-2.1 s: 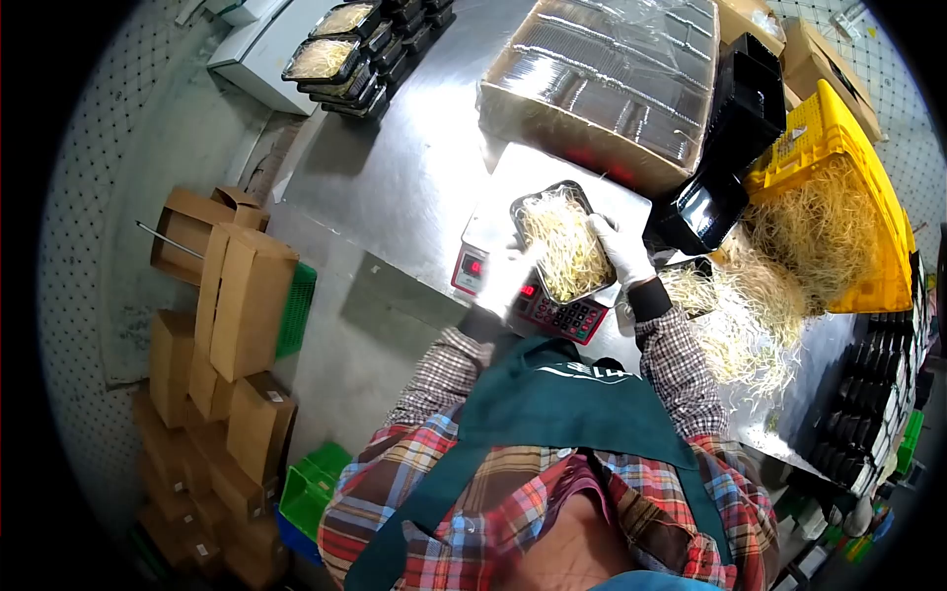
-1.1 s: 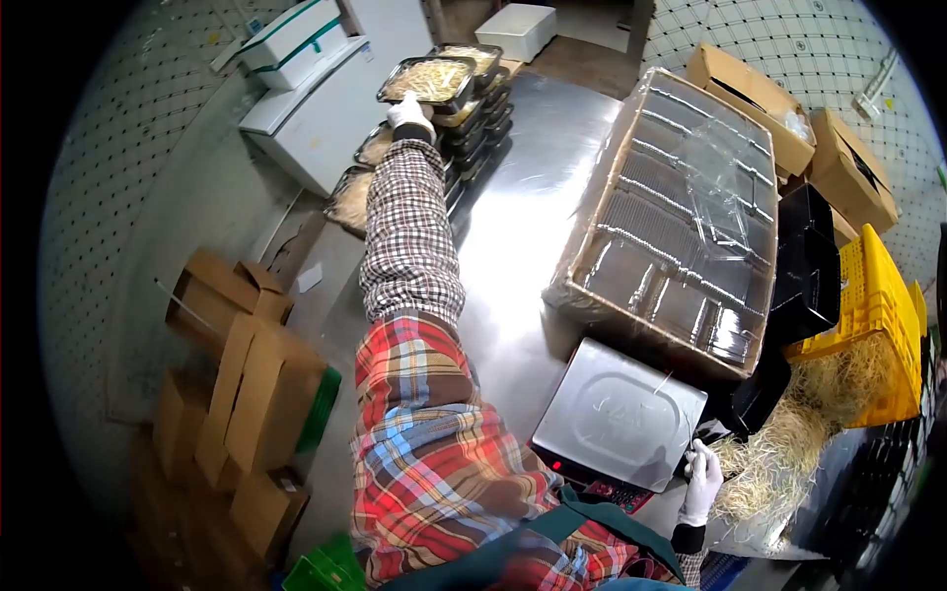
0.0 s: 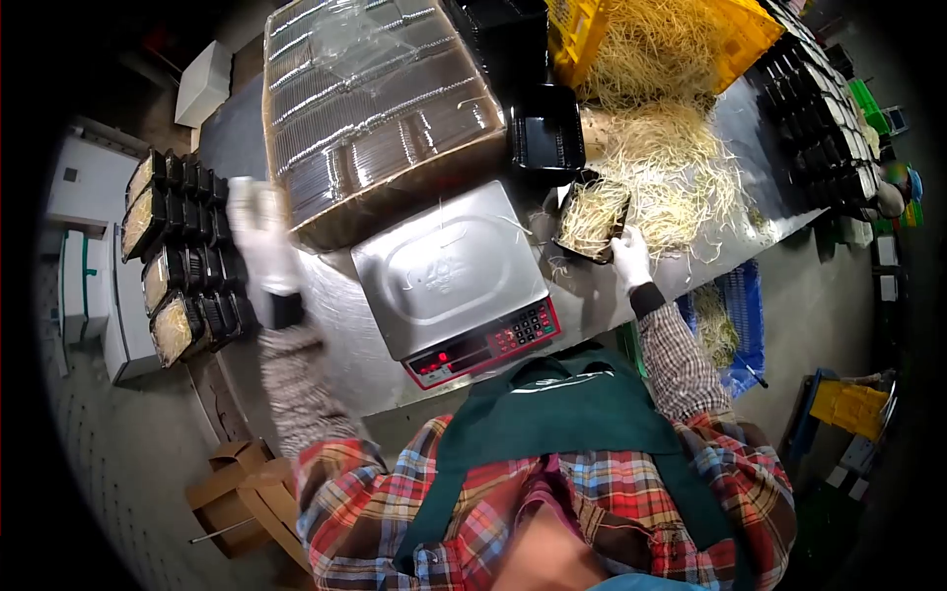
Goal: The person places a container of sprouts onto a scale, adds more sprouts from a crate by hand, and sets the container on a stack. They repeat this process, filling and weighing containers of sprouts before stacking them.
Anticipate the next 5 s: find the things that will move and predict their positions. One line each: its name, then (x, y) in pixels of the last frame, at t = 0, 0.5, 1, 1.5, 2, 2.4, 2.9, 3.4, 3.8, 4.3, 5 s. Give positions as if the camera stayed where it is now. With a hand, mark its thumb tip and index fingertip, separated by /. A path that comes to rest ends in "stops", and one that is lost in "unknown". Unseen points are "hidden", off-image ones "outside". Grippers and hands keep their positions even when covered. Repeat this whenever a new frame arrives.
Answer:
black tray of sprouts: (592, 217) (584, 223) (434, 275) (471, 259) stops
bunch of bean sprouts: hidden hidden (657, 137) (660, 132) (673, 164) (709, 147) (661, 174) (674, 175) (698, 130) (657, 169) (647, 161)
left hand: (267, 186)/(247, 177) (588, 244)/(571, 226) (401, 296)/(360, 284) (652, 152)/(635, 111) (659, 186)/(649, 139) (653, 199)/(653, 182) (661, 199)/(629, 154) (666, 189)/(656, 174) (649, 195)/(640, 177) (655, 177)/(636, 157) (643, 188)/(625, 156)
right hand: (609, 240)/(620, 226) (663, 251)/(674, 214) (678, 157)/(682, 113) (687, 137)/(664, 100) (701, 180)/(677, 129) (729, 144)/(717, 132) (691, 195)/(672, 138) (699, 168)/(680, 147) (718, 142)/(705, 121) (677, 170)/(663, 137) (673, 174)/(653, 132)

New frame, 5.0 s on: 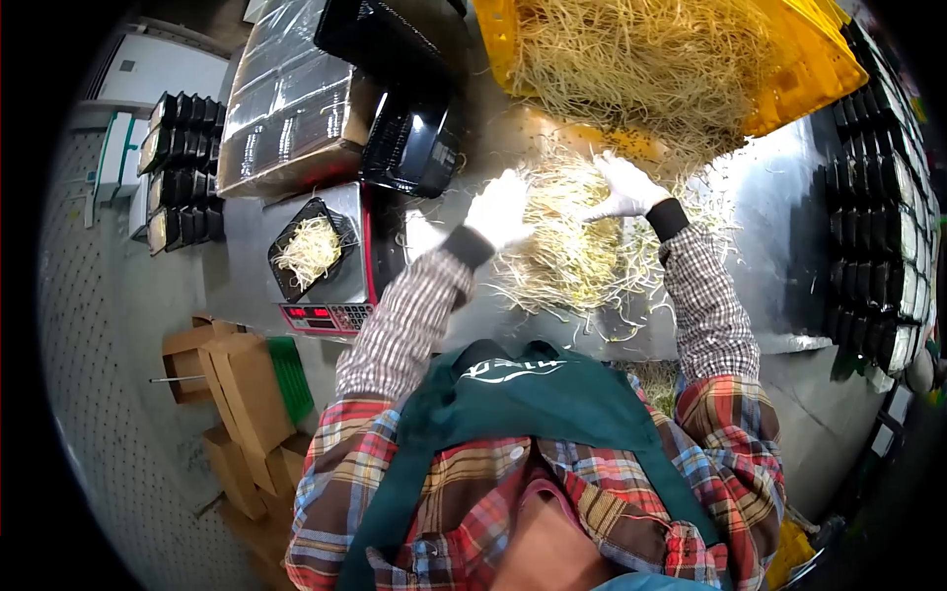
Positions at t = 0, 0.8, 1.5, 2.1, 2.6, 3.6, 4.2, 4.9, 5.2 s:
black tray of sprouts: (311, 250) (311, 250) (311, 250) (311, 250) (312, 246) (342, 239) (327, 247) stops
bunch of bean sprouts: (565, 192) (557, 186) (566, 174) (565, 166) (559, 167) (313, 242) (316, 255) (328, 246) (333, 243)
left hand: (527, 226)/(522, 180) (553, 310)/(566, 271) (528, 316)/(526, 309) (383, 335)/(378, 329) (269, 262)/(236, 252) (291, 258)/(290, 237) (331, 278)/(289, 232) (331, 270)/(300, 226) (329, 270)/(299, 227)
right hand: (584, 221)/(598, 157) (570, 217)/(575, 150) (575, 192)/(590, 127) (580, 189)/(591, 133) (580, 191)/(588, 136) (301, 266)/(285, 254) (325, 262)/(292, 233) (339, 233)/(341, 226) (361, 167)/(360, 161)

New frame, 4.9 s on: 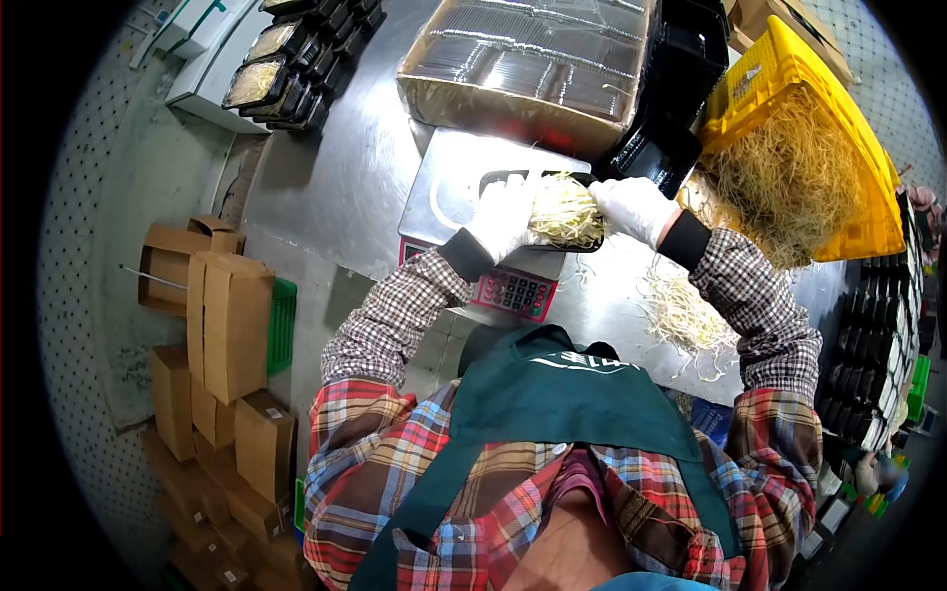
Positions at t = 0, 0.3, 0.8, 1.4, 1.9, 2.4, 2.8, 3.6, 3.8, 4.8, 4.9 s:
bunch of bean sprouts: (559, 208) (563, 208) (537, 211) hidden hidden hidden hidden hidden hidden hidden hidden
left hand: (542, 233)/(538, 172) (544, 232)/(540, 172) (532, 231)/(531, 172) (458, 216)/(458, 198) (550, 221)/(542, 177) (549, 222)/(545, 175) (547, 229)/(542, 171) (502, 240)/(502, 175) (525, 245)/(520, 168) (550, 225)/(544, 175) (549, 222)/(545, 173)
right hand: (603, 204)/(604, 199) (655, 163)/(653, 157) (556, 216)/(538, 181) (588, 240)/(578, 166) (582, 209)/(573, 196) (652, 191)/(640, 136) (629, 198)/(620, 190) (584, 226)/(577, 155) (582, 225)/(575, 154) (559, 205)/(563, 166) (551, 209)/(553, 184)

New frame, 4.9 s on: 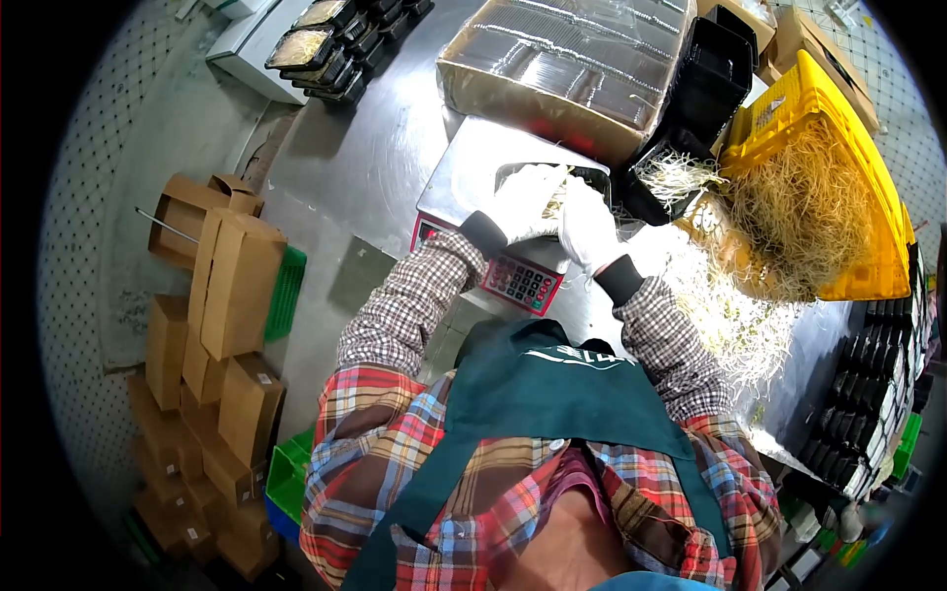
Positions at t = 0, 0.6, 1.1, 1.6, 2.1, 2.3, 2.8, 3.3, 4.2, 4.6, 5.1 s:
black tray of sprouts: (552, 201) (547, 206) (553, 203) (549, 202) (552, 226) (534, 226) (519, 203) stops
left hand: (561, 217)/(563, 169) (511, 168)/(513, 145) (555, 194)/(554, 190) (560, 195)/(560, 181) (559, 237)/(549, 213) (542, 231)/(537, 201) (503, 194)/(518, 166) (493, 226)/(501, 157) (491, 204)/(501, 189) (491, 101)/(496, 82) (533, 66)/(536, 67)
right hand: (564, 205)/(569, 182) (577, 176)/(585, 137) (556, 200)/(556, 179) (583, 189)/(582, 170) (501, 163)/(491, 152) (502, 176)/(499, 167) (605, 222)/(612, 196) (524, 235)/(545, 176) (583, 204)/(596, 174) (535, 212)/(542, 173) (602, 249)/(616, 224)

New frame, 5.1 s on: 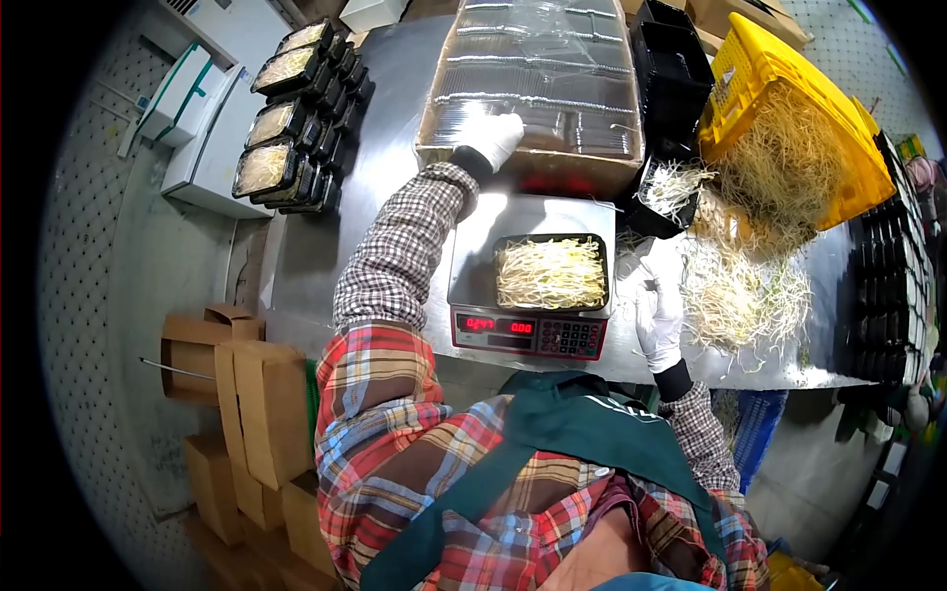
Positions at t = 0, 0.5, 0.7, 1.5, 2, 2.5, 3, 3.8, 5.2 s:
black tray of sprouts: (550, 272) (550, 272) (550, 272) (555, 272) (550, 273) (531, 271) (281, 165) (256, 110) (268, 118)
clear plastic lid: (476, 126) (558, 218) (544, 299) (557, 273) (551, 273) (528, 273) (273, 165) (254, 108) (263, 117)
bunch of bean sprouts: hidden hidden hidden hidden hidden hidden hidden (701, 257) (747, 276)
left hand: (507, 125)/(509, 124) (515, 245)/(523, 219) (497, 269)/(485, 235) (544, 254)/(530, 227) (503, 234)/(508, 229) (481, 284)/(476, 282) (271, 189)/(269, 188) (248, 123)/(247, 127) (714, 290)/(732, 240)
right hand: (640, 289)/(646, 263) (656, 224)/(689, 171) (599, 257)/(597, 231) (591, 239)/(600, 230) (595, 273)/(604, 275) (579, 276)/(587, 275) (546, 270)/(547, 241) (609, 262)/(609, 242) (741, 312)/(749, 254)

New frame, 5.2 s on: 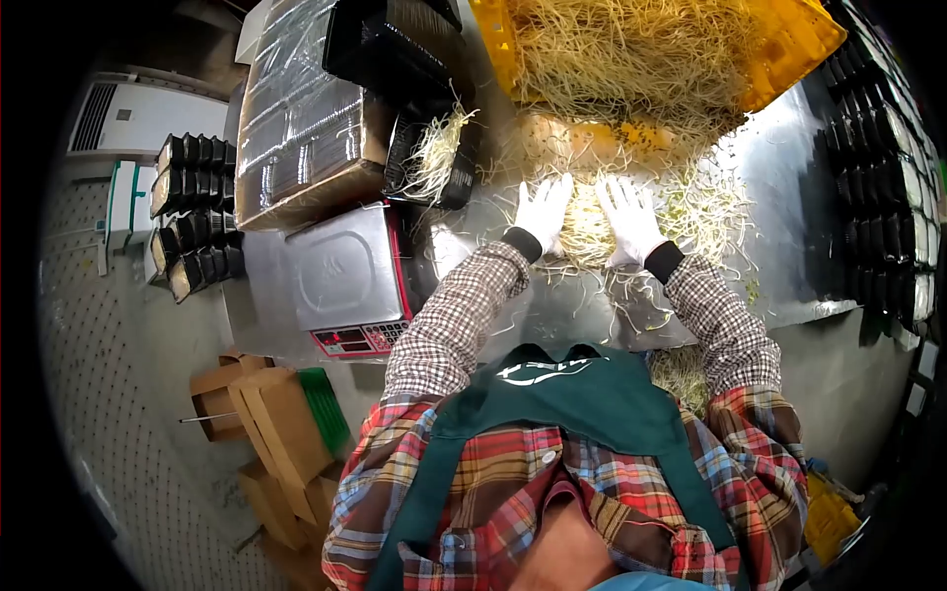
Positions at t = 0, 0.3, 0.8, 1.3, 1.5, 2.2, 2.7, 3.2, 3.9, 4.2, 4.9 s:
black plastic tray: (432, 158) (432, 158) (432, 158) (432, 158) (432, 158) (432, 158) (432, 158) (421, 155) (563, 253) stops
bunch of bean sprouts: (584, 225) (585, 222) (561, 253) (538, 267) (534, 261) (554, 256) (567, 228) (615, 241) (623, 254) (543, 266) (571, 269)
left hand: (561, 245)/(568, 176) (558, 230)/(561, 213) (512, 203)/(520, 188) (526, 264)/(522, 228) (522, 252)/(523, 242) (548, 243)/(556, 243) (399, 170)/(386, 163) (388, 122)/(378, 122) (516, 266)/(500, 247) (517, 274)/(519, 255) (567, 277)/(566, 228)
right hand: (614, 262)/(602, 185) (618, 226)/(603, 200) (610, 244)/(593, 218) (545, 276)/(531, 232) (538, 291)/(518, 237) (540, 276)/(557, 209) (570, 248)/(582, 199) (616, 257)/(619, 224) (643, 277)/(621, 224) (575, 263)/(551, 228) (607, 288)/(612, 250)

